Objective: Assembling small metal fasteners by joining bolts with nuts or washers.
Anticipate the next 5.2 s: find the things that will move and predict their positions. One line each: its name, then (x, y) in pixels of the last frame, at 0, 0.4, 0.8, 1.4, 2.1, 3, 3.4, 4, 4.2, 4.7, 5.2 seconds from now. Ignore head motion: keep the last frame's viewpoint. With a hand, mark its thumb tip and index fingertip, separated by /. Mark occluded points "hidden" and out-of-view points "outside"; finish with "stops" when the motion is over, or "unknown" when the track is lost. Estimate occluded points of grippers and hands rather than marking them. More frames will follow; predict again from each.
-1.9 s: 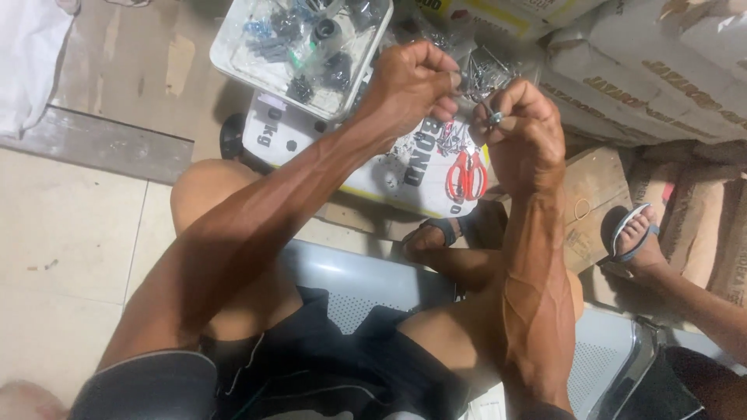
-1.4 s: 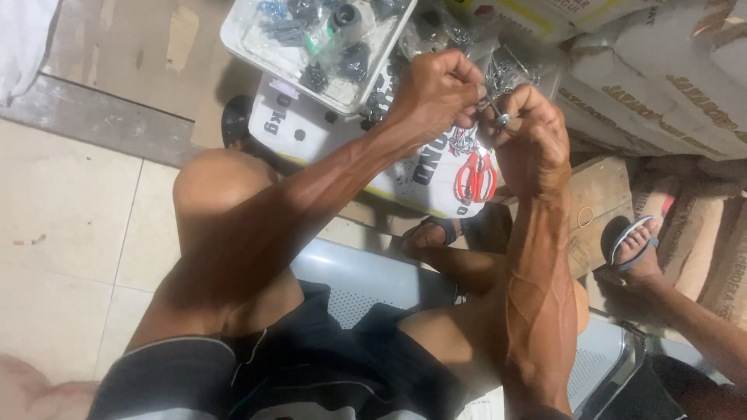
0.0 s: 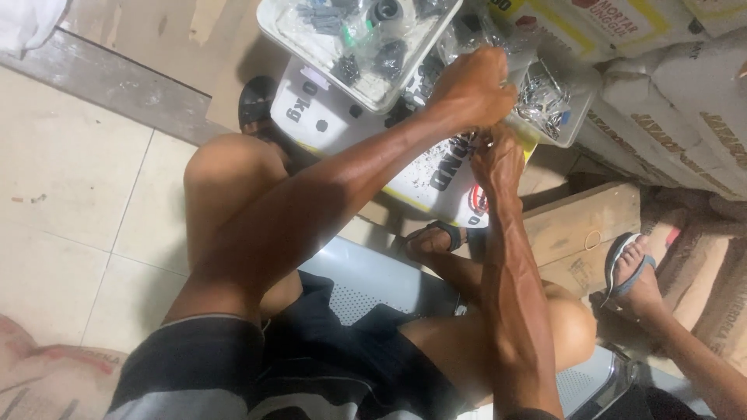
silver roofing nail: hidden hidden hidden (512, 133) (568, 124) (526, 112) hidden hidden hidden hidden hidden
left hand: (497, 95)/(498, 94) (469, 104)/(479, 92) (439, 116)/(435, 116) (446, 99)/(438, 109) (525, 85)/(522, 89) (523, 106)/(527, 109) (441, 126)/(452, 126) (410, 128)/(414, 125) (413, 127)/(416, 127) (454, 115)/(462, 120) (471, 113)/(476, 111)
right hand: (495, 142)/(486, 140) (481, 155)/(474, 150) (486, 159)/(473, 156) (514, 139)/(514, 139) (573, 120)/(569, 115) (536, 114)/(532, 107) (486, 140)/(481, 139) (484, 172)/(484, 162) (479, 174)/(479, 164) (502, 140)/(499, 131) (502, 133)/(498, 125)

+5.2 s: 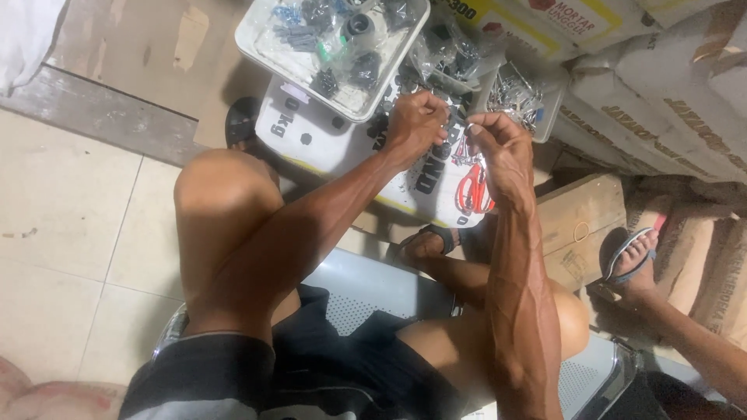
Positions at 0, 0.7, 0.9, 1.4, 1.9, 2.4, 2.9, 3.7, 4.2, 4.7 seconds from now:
silver roofing nail: hidden hidden hidden hidden hidden (484, 154) (506, 140) (489, 127) hidden hidden
left hand: (443, 111)/(448, 110) (454, 116)/(463, 116) (454, 118)/(458, 124) (395, 114)/(407, 94) (402, 101)/(401, 96) (406, 100)/(406, 91) (417, 94)/(409, 94) (486, 110)/(489, 120) (460, 116)/(468, 116) (421, 116)/(425, 122)
right hand: (473, 127)/(469, 120) (466, 123)/(463, 117) (464, 125)/(463, 122) (474, 138)/(461, 140) (460, 161)/(457, 160) (476, 144)/(472, 146) (510, 140)/(515, 142) (501, 128)/(493, 126) (481, 141)/(470, 128) (478, 162)/(467, 160)

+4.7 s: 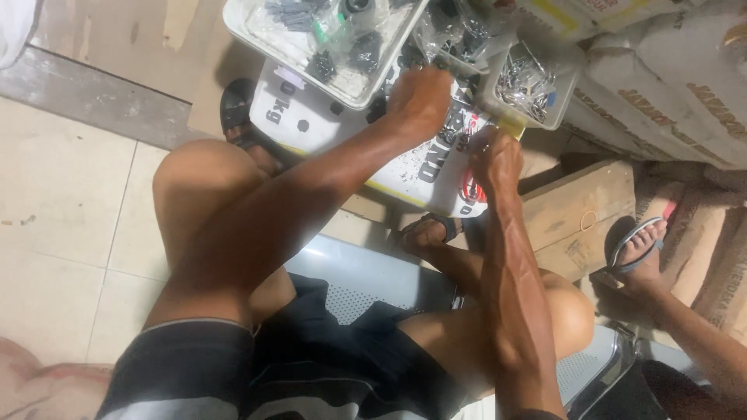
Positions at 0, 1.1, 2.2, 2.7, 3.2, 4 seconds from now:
silver roofing nail: hidden (512, 130) (543, 124) (535, 129) (523, 127) (553, 120)
left hand: (427, 101)/(432, 107) (408, 95)/(408, 112) (431, 106)/(443, 114) (403, 94)/(401, 98) (397, 103)/(400, 71) (523, 86)/(524, 83)
right hand: (487, 150)/(475, 148) (518, 137)/(517, 131) (546, 123)/(543, 120) (538, 130)/(533, 125) (525, 126)/(521, 122) (560, 135)/(562, 119)

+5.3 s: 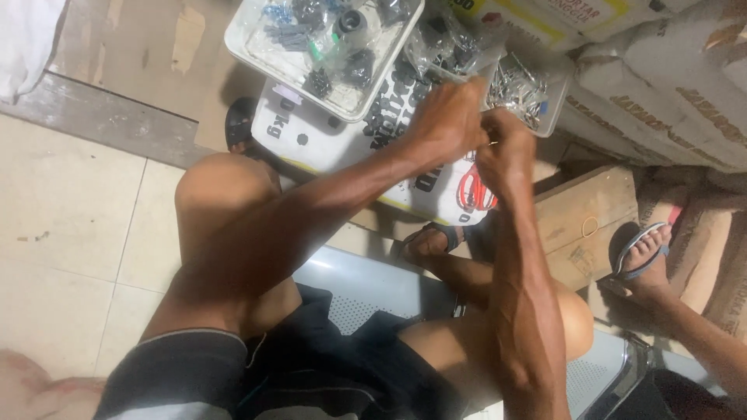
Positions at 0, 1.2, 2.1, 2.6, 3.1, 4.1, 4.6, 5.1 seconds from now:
silver roofing nail: hidden hidden (533, 153) (524, 114) (517, 115) hidden hidden hidden
left hand: (475, 125)/(487, 62) (436, 73)/(451, 72) (420, 103)/(431, 115) (498, 89)/(499, 83) (513, 112)/(514, 117) (460, 102)/(462, 103) (454, 79)/(454, 84) (461, 89)/(458, 93)
right hand: (487, 139)/(476, 131) (472, 170)/(463, 167) (532, 159)/(533, 154) (532, 130)/(533, 117) (522, 119)/(533, 115) (484, 157)/(481, 149) (475, 141)/(472, 147) (464, 158)/(464, 156)

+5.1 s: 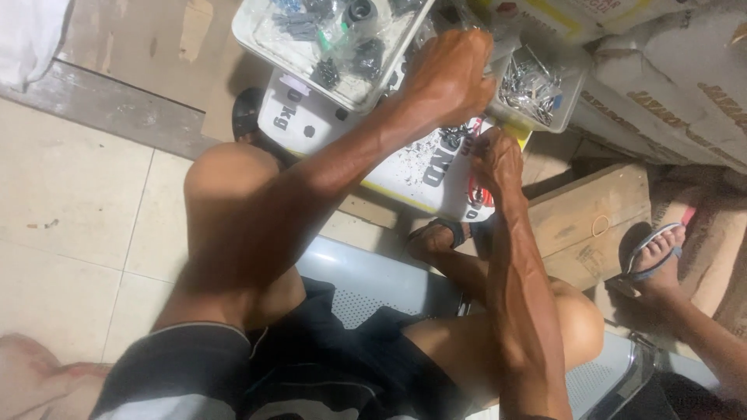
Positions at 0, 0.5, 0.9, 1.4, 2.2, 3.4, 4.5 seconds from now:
silver roofing nail: hidden (537, 128) (559, 135) (556, 127) (498, 102) hidden hidden
left hand: (480, 81)/(477, 85) (429, 98)/(438, 106) (446, 83)/(441, 75) (475, 97)/(486, 91) (482, 79)/(497, 84) (475, 95)/(482, 88) (387, 133)/(396, 135)
right hand: (477, 153)/(477, 151) (552, 132)/(542, 134) (568, 134)/(561, 131) (559, 135)/(567, 120) (507, 112)/(509, 106) (511, 140)/(501, 145) (547, 141)/(543, 141)

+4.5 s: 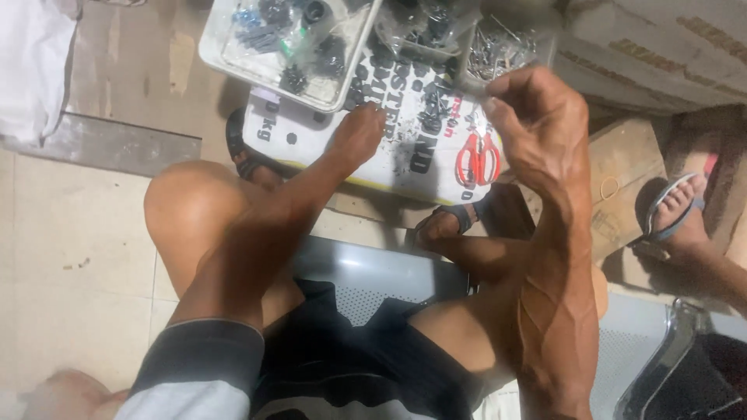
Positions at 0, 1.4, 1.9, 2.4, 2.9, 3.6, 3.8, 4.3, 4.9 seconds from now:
silver roofing nail: (486, 97) (459, 79) hidden hidden hidden hidden hidden hidden hidden
silver roofing nail: hidden hidden hidden hidden hidden (497, 99) (482, 103) (435, 77) (447, 80)
black rubber washer: hidden hidden hidden hidden hidden hidden hidden (433, 52) (441, 71)
left hand: (367, 126)/(376, 126) (445, 68)/(449, 67) (452, 90)/(453, 93) (425, 59)/(435, 64) (419, 77)/(428, 78) (402, 67)/(400, 63) (417, 72)/(420, 77) (431, 55)/(432, 37) (436, 58)/(441, 55)
right hand: (497, 98)/(494, 99) (473, 86)/(467, 81) (468, 99)/(460, 97) (484, 121)/(471, 113) (471, 126)/(467, 128) (513, 104)/(503, 107) (484, 109)/(484, 105) (444, 86)/(441, 73) (457, 83)/(452, 77)

